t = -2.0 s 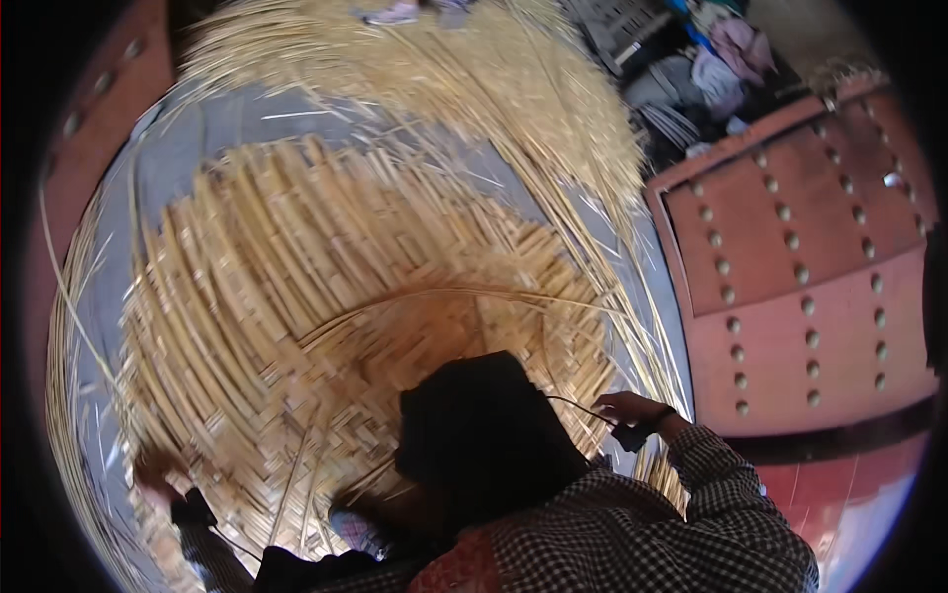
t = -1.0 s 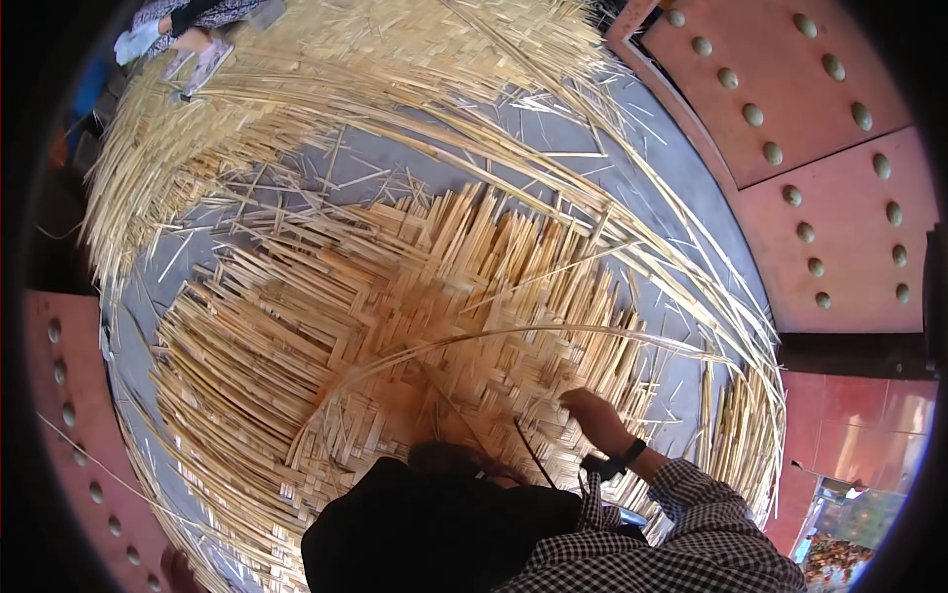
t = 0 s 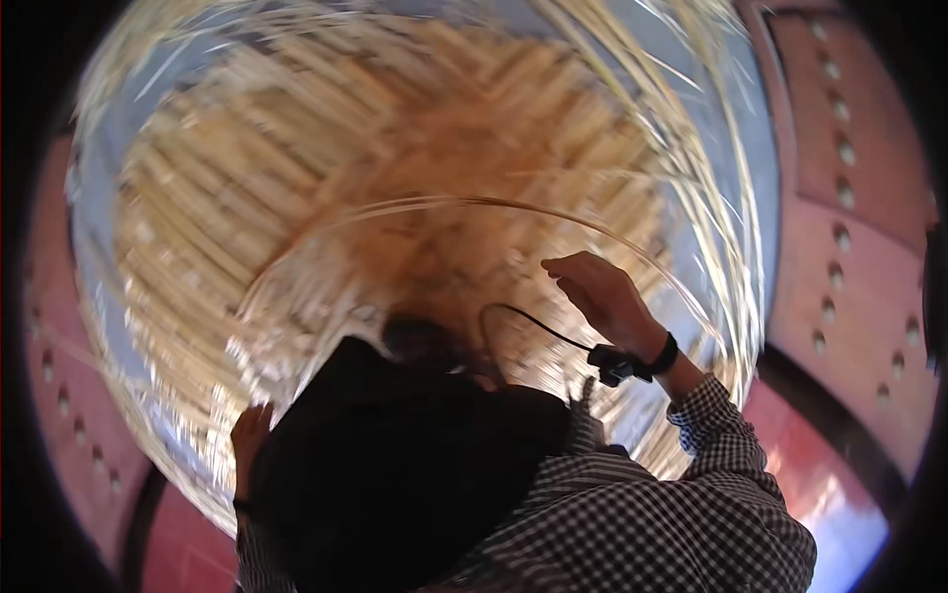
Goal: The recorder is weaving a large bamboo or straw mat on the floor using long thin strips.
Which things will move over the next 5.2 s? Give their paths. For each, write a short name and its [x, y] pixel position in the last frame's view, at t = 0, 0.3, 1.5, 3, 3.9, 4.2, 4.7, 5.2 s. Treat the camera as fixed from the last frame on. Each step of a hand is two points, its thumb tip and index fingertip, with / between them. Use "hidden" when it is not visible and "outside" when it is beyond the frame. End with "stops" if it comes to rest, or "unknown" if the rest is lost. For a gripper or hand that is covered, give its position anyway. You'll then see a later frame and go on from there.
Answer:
long curved bamboo strip: [474, 202] [474, 202] hidden [613, 99] [585, 91] [611, 96] [678, 68] outside
small dark knife: hidden hidden hidden [453, 111] hidden hidden [402, 98] [448, 116]
left hand: [281, 425]/[271, 396] [254, 407]/[249, 377] [492, 220]/[499, 194] [488, 63]/[483, 61] [430, 112]/[432, 101] [460, 95]/[471, 82] [418, 125]/[417, 102] [272, 67]/[303, 54]
right hand: [573, 294]/[564, 277] [565, 452]/[566, 452] [598, 356]/[602, 349] [506, 139]/[470, 106] [461, 117]/[442, 108] [464, 122]/[440, 106] [461, 114]/[437, 96] [516, 158]/[487, 125]

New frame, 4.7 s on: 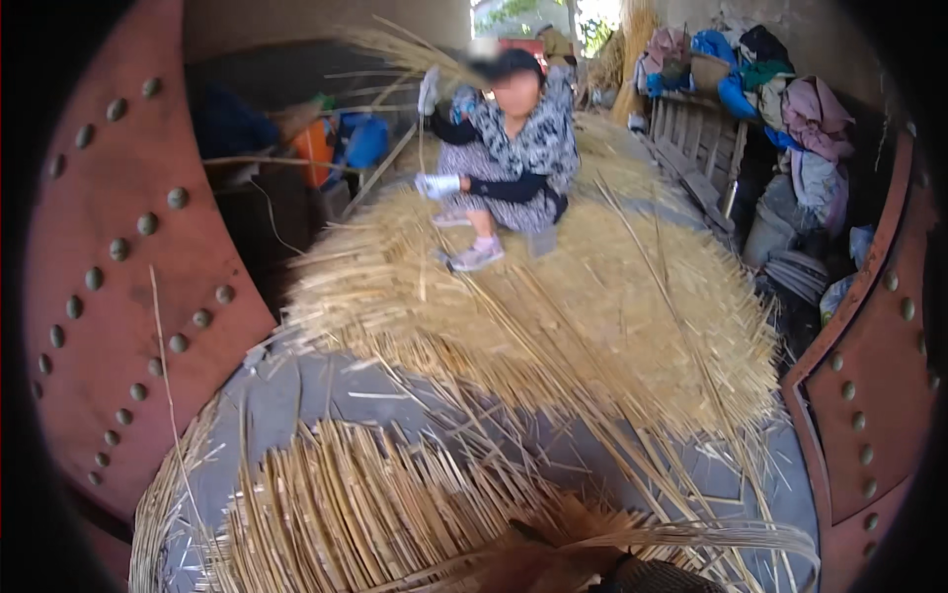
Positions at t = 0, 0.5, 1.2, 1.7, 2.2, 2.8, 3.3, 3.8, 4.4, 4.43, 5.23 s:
long curved bamboo strip: [689, 534] [678, 488] [653, 470] [616, 577] [459, 558] hidden hidden hidden hidden hidden hidden
small dark knife: [527, 532] [554, 555] [517, 518] [524, 576] hidden hidden hidden hidden hidden hidden hidden
left hand: [540, 564]/[542, 550] [496, 530]/[509, 527] [533, 537]/[538, 541] [351, 585]/[356, 583] outside/[397, 574] [371, 572]/[369, 579] [349, 584]/[358, 585] [355, 591]/outside [349, 577]/[352, 585] [351, 576]/[354, 585] outside
right hand: [561, 551]/[549, 536] [588, 584]/[576, 564] [550, 552]/[541, 537] outside/[558, 588] outside [407, 566]/[397, 559] [383, 563]/[396, 549] [387, 575]/[398, 563] [393, 574]/[396, 568] [393, 575]/[397, 570] [430, 575]/[438, 571]

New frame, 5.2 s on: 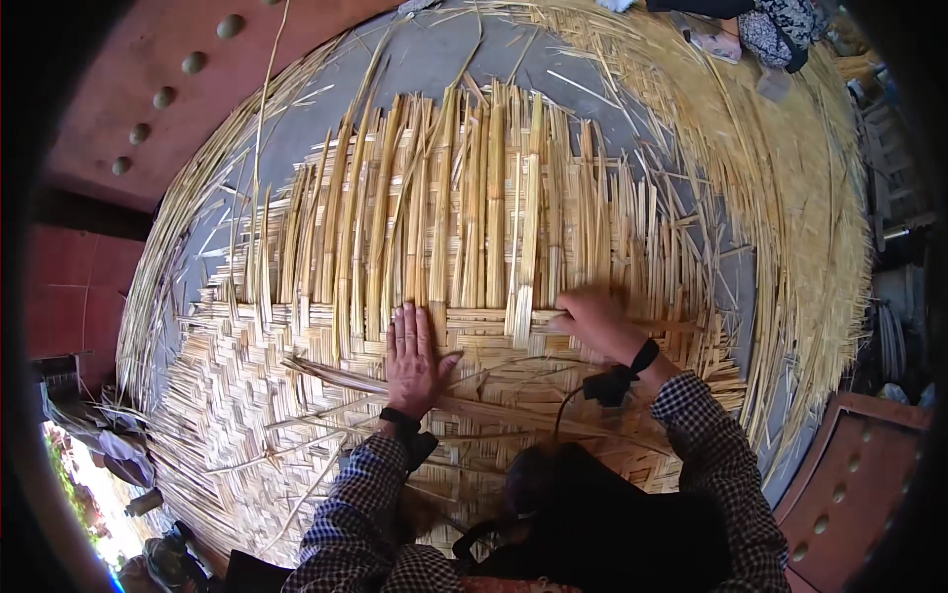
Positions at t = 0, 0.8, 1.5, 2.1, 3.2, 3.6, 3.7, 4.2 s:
left hand: [463, 355]/[416, 310] [457, 374]/[456, 327] [577, 346]/[573, 312] [524, 312]/[542, 317] [513, 320]/[494, 296] [508, 369]/[484, 317] [514, 353]/[503, 317] [535, 327]/[538, 321]
right hand: [558, 322]/[572, 322] [562, 314]/[565, 316] [628, 332]/[625, 315] [568, 310]/[583, 305] [609, 317]/[619, 308] [603, 332]/[613, 326] [605, 322]/[612, 313] [553, 299]/[562, 284]

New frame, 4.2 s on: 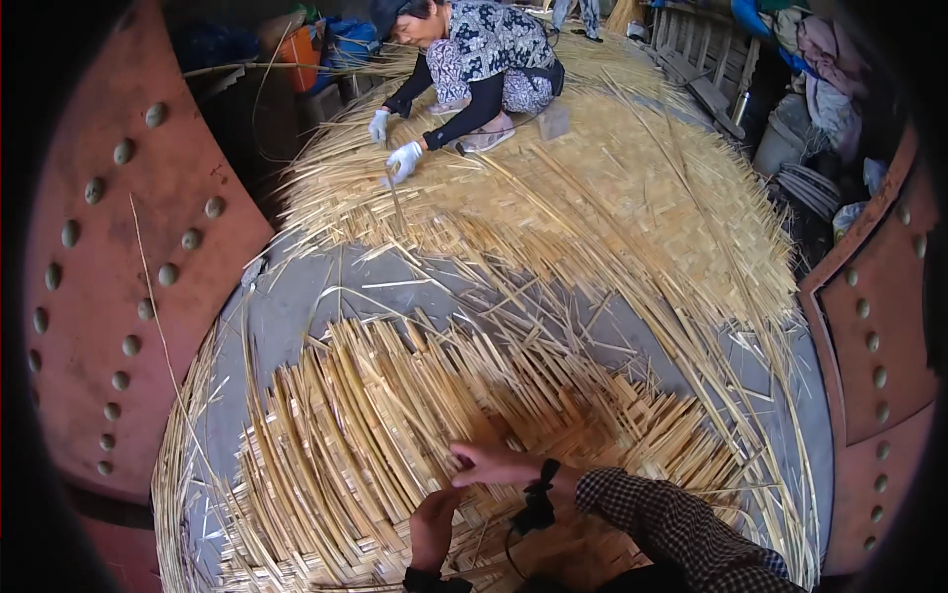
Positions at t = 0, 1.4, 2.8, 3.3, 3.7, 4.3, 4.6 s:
left hand: [455, 503]/[458, 496] [459, 518]/[447, 506] [497, 529]/[470, 492] [521, 486]/[521, 475] [522, 512]/[527, 499] [508, 472]/[507, 484] [524, 484]/[519, 469]
right hand: [457, 476]/[459, 459] [486, 537]/[488, 528] [520, 484]/[525, 470] [575, 438]/[562, 436] [530, 436]/[529, 432] [539, 453]/[538, 440] [524, 440]/[528, 432]

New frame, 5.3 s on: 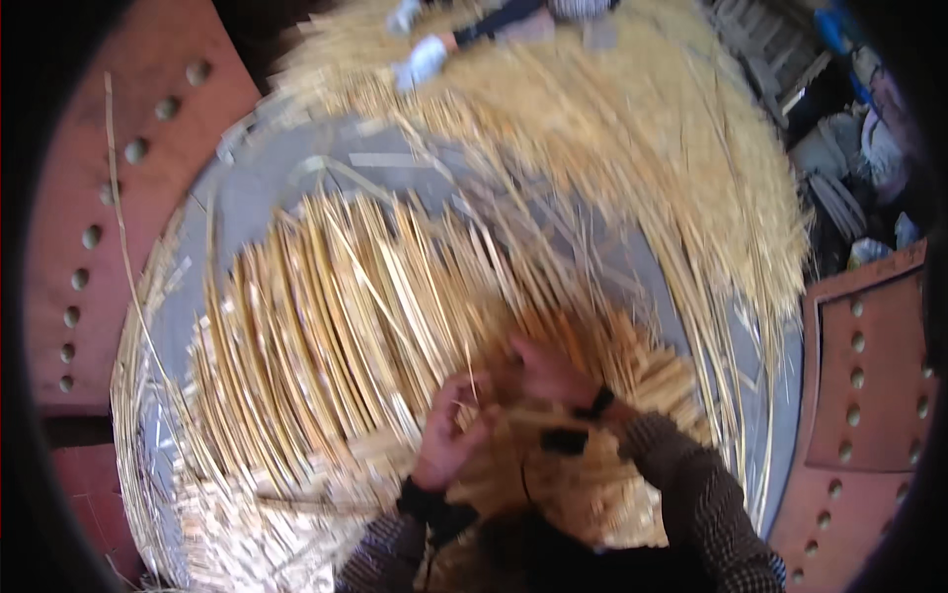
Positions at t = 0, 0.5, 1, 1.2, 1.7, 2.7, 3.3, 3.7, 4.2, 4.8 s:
long flat yellow bamboo strip: hidden hidden hidden hidden hidden hidden hidden hidden outside [206, 459]
left hand: [488, 400]/[491, 389] [478, 440]/[459, 413] [514, 401]/[514, 385] [489, 390]/[486, 367] [469, 462]/[449, 418] [552, 402]/[553, 390] [506, 378]/[507, 356] [420, 494]/[426, 483] [482, 461]/[479, 433] [180, 555]/[182, 544]
right hand: [499, 368]/[512, 360] [490, 349]/[516, 350] [529, 397]/[526, 382] [540, 386]/[540, 371] [541, 376]/[552, 369] [560, 358]/[557, 342] [557, 352]/[563, 326] [569, 404]/[576, 388] [455, 453]/[447, 436] [443, 500]/[436, 483]

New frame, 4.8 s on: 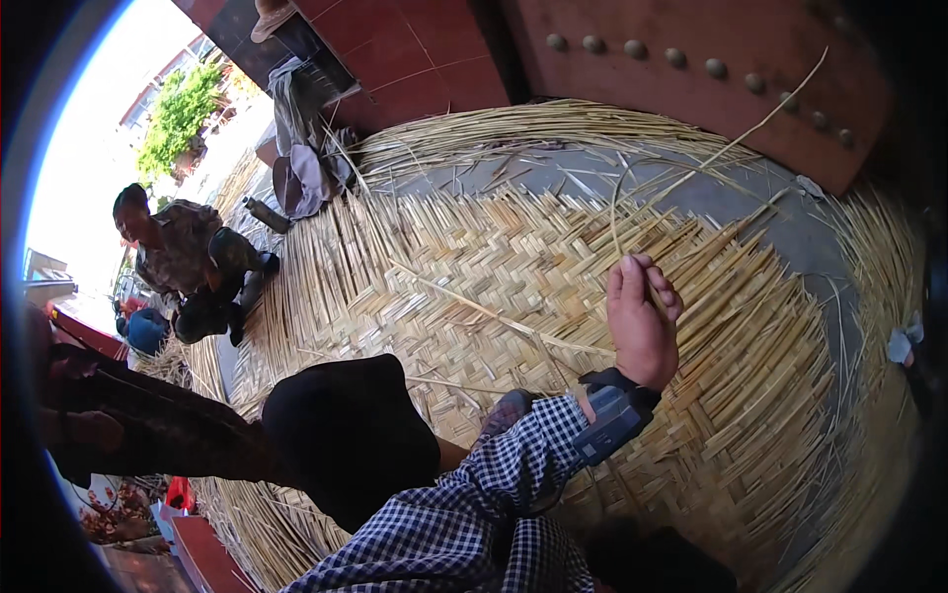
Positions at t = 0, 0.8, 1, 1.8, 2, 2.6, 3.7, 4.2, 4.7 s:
long flat yellow bamboo strip: [619, 249] [578, 353] [594, 363] [633, 408] [629, 405] [638, 391] [567, 319] [541, 345] [544, 349]
left hand: [644, 275]/[665, 284] [432, 117]/[451, 110] [466, 149]/[484, 143] [658, 415]/[657, 406] [654, 423]/[658, 417] [674, 394]/[675, 373] [650, 347]/[656, 338] [585, 330]/[590, 325] [591, 334]/[595, 332]
right hand: [679, 489]/[688, 479] [744, 539]/[724, 541] [750, 538]/[737, 539] [698, 501]/[709, 496] [702, 498]/[715, 491] [707, 493]/[712, 492] [744, 443]/[744, 439] [729, 424]/[741, 424] [721, 428]/[734, 424]

